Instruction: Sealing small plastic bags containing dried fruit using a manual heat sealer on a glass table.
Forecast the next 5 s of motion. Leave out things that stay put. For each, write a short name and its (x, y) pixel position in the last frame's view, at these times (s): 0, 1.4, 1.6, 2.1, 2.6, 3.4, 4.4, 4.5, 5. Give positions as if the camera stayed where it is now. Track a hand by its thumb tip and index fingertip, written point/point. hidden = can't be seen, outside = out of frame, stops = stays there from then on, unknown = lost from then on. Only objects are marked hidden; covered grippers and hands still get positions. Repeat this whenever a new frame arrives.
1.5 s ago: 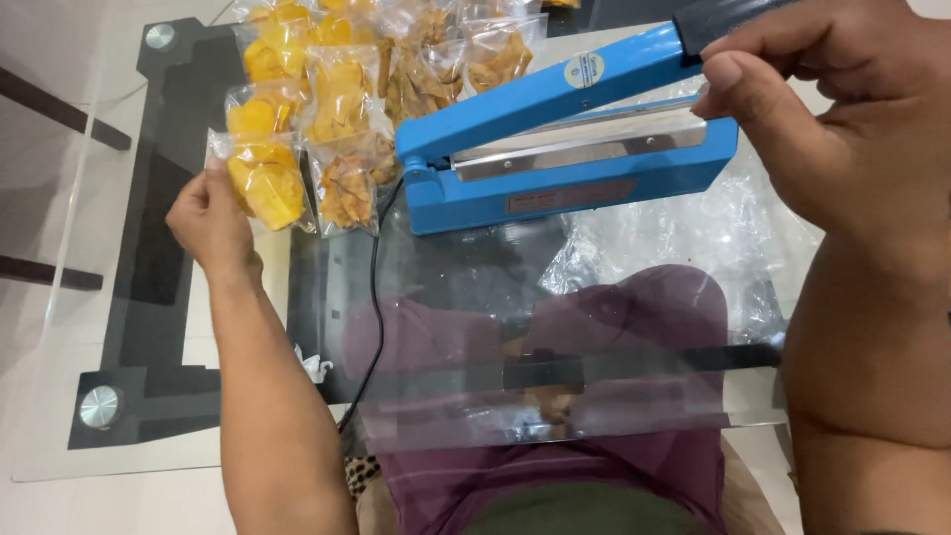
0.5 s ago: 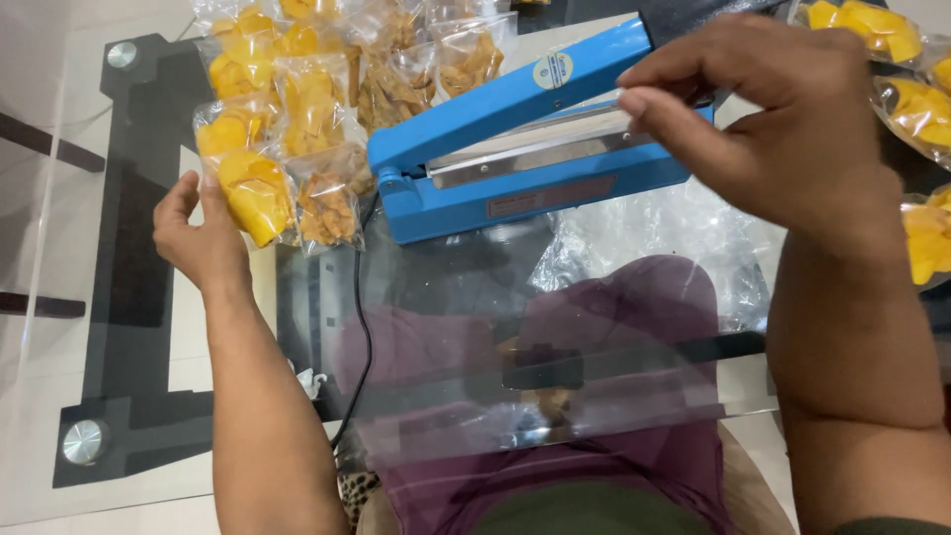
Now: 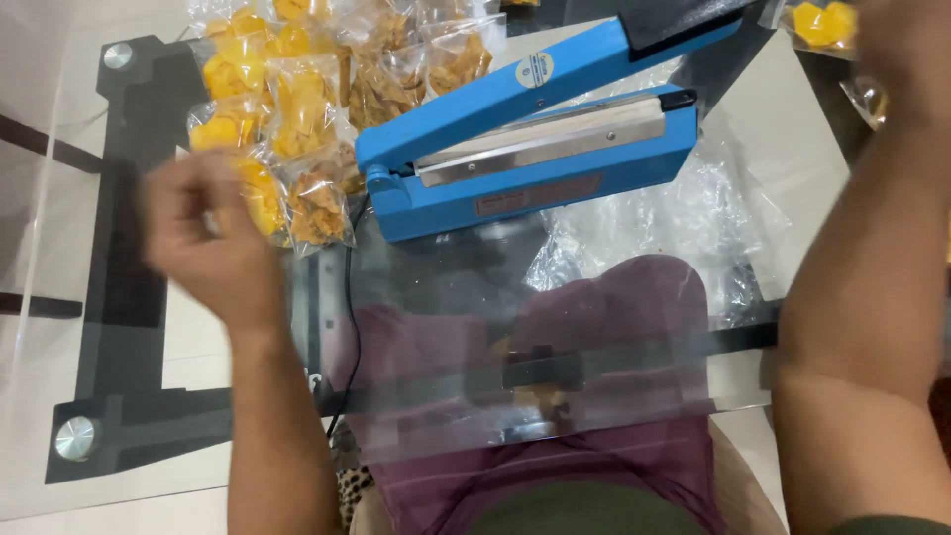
clear bag of yellow dried fruit: (822, 25) (746, 101) (501, 258) (482, 277) (473, 279) (494, 285) (485, 254) (487, 252) (478, 250)
left hand: (237, 170)/(238, 168) (552, 279)/(549, 252) (506, 272)/(507, 208) (498, 239)/(498, 224) (495, 236)/(496, 232) (511, 242)/(513, 228) (524, 257)/(523, 216) (527, 259)/(519, 217) (518, 244)/(517, 210)

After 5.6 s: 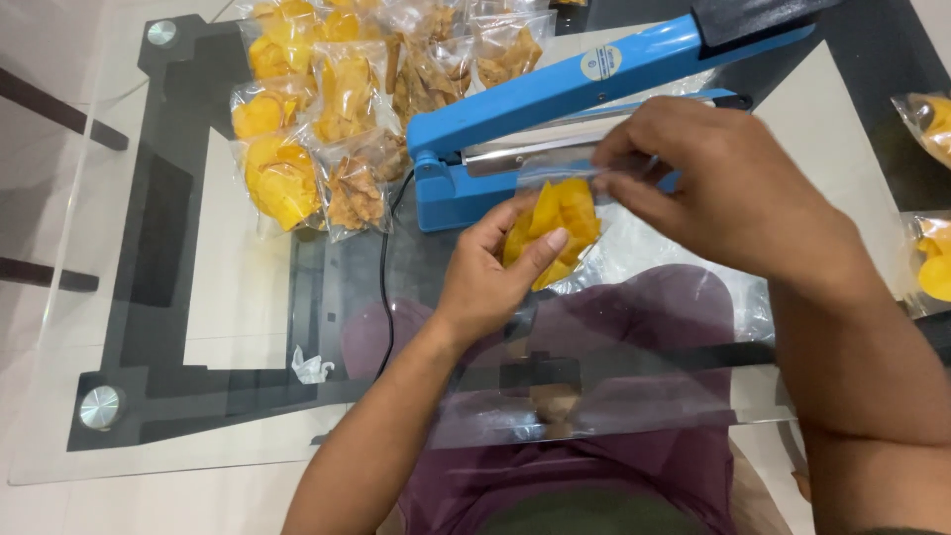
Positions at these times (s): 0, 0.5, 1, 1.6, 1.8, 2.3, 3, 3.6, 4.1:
clear bag of yellow dried fruit: (554, 226) (572, 230) (558, 250) (557, 242) (556, 244) (549, 253) (568, 250) (554, 264) (546, 248)
left hand: (560, 237)/(560, 197) (541, 225)/(546, 186) (540, 225)/(541, 223) (563, 243)/(556, 211) (566, 243)/(561, 213) (555, 238)/(554, 210) (564, 243)/(563, 203) (530, 218)/(534, 207) (499, 201)/(507, 190)
right hand: (605, 183)/(609, 171) (600, 198)/(598, 186) (575, 217)/(578, 211) (574, 226)/(561, 173) (568, 222)/(569, 199) (557, 224)/(573, 209) (589, 205)/(595, 198) (584, 214)/(573, 202) (572, 220)/(577, 194)

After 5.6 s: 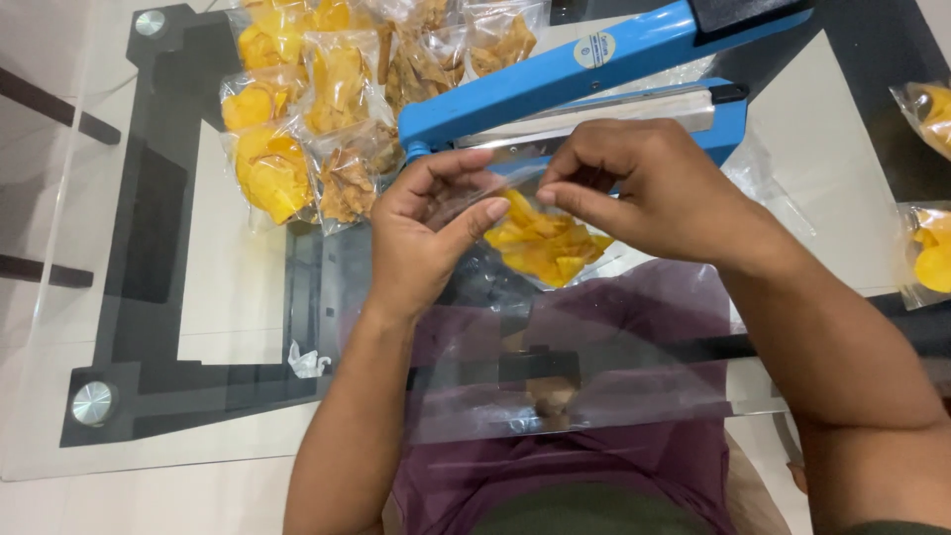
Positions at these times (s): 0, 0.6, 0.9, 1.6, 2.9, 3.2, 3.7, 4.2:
clear bag of yellow dried fruit: (542, 238) (550, 256) (534, 216) (592, 209) (570, 165) (576, 151) (614, 166) (584, 207)
left hand: (504, 207)/(485, 161) (519, 211)/(512, 204) (537, 235)/(521, 163) (571, 261)/(569, 221) (514, 193)/(508, 173) (502, 195)/(505, 184) (535, 219)/(537, 213) (512, 196)/(512, 188)
right hand: (544, 199)/(549, 191) (543, 221)/(541, 211) (569, 162)/(576, 158) (634, 141)/(644, 135) (633, 191)/(634, 173) (655, 191)/(641, 178) (685, 201)/(694, 203) (655, 193)/(653, 175)

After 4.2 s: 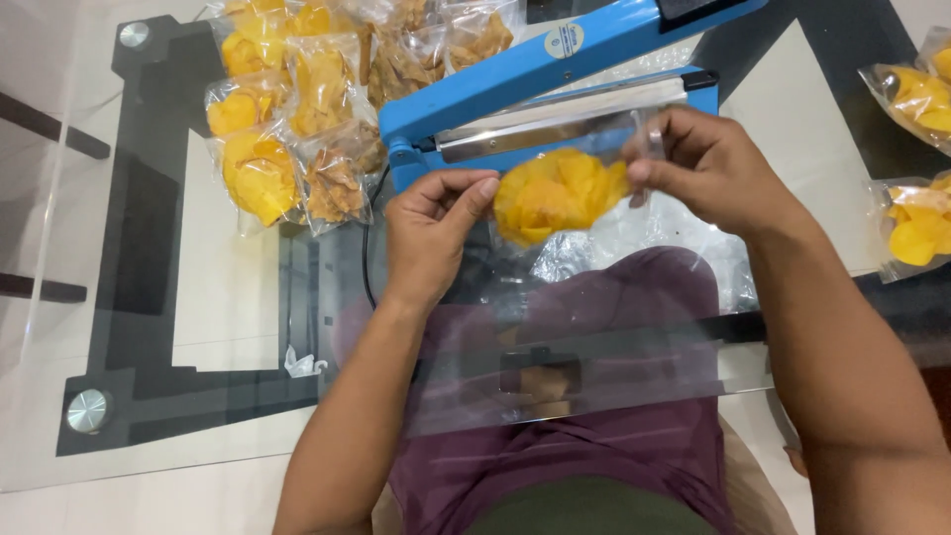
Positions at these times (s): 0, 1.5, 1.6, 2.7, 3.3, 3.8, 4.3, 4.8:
clear bag of yellow dried fruit: (563, 193) (608, 177) (614, 168) (536, 206) (540, 280) (542, 254) (543, 228) (520, 206)
left hand: (491, 185)/(492, 177) (529, 219)/(530, 215) (531, 222)/(534, 213) (503, 197)/(499, 167) (551, 227)/(546, 216) (538, 213)/(533, 198) (531, 207)/(527, 195) (520, 212)/(511, 173)
right hand: (631, 177)/(629, 159) (677, 146)/(698, 133) (715, 166)/(715, 114) (565, 263)/(579, 249) (571, 236)/(581, 232) (580, 208)/(587, 206) (574, 203)/(575, 199) (547, 175)/(554, 168)

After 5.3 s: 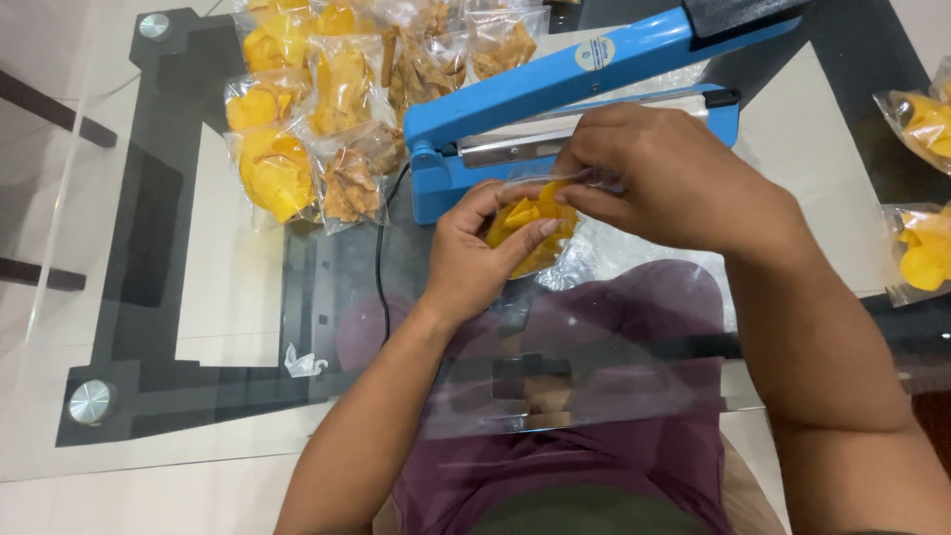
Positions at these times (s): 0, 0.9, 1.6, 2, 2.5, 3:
clear bag of yellow dried fruit: (533, 226) (556, 204) (557, 232) (560, 237) (552, 194) (567, 206)
left hand: (551, 223)/(544, 196) (552, 225)/(535, 164) (548, 227)/(554, 196) (548, 225)/(550, 192) (549, 224)/(541, 180) (562, 244)/(557, 193)
right hand: (564, 194)/(567, 183) (578, 176)/(584, 164) (578, 213)/(576, 212) (571, 209)/(584, 196) (584, 153)/(575, 137) (592, 165)/(603, 150)

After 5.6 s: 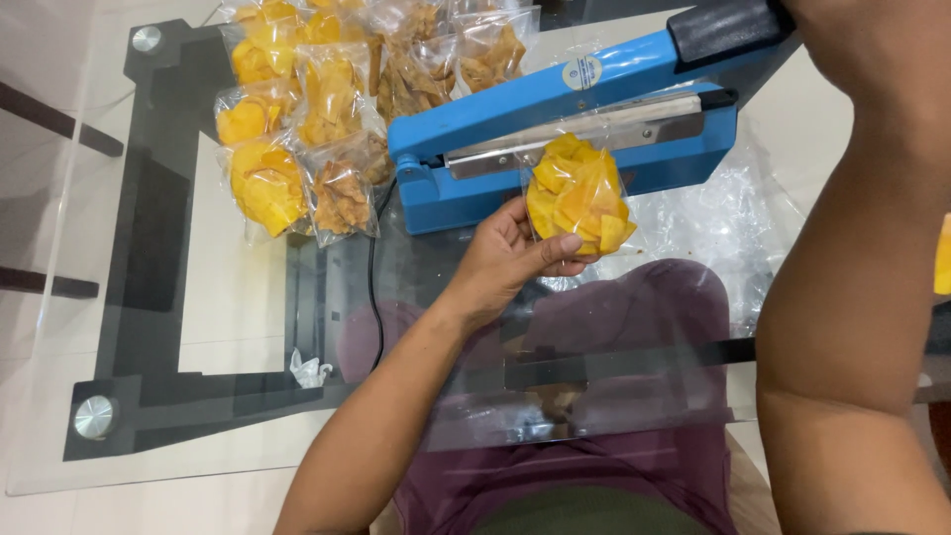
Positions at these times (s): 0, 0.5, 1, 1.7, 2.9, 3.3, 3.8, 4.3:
left hand: (580, 239)/(572, 205) (580, 237)/(573, 202) (569, 233)/(569, 201) (554, 226)/(563, 198) (549, 222)/(564, 199) (550, 222)/(563, 199) (549, 222)/(552, 193) (554, 228)/(550, 192)

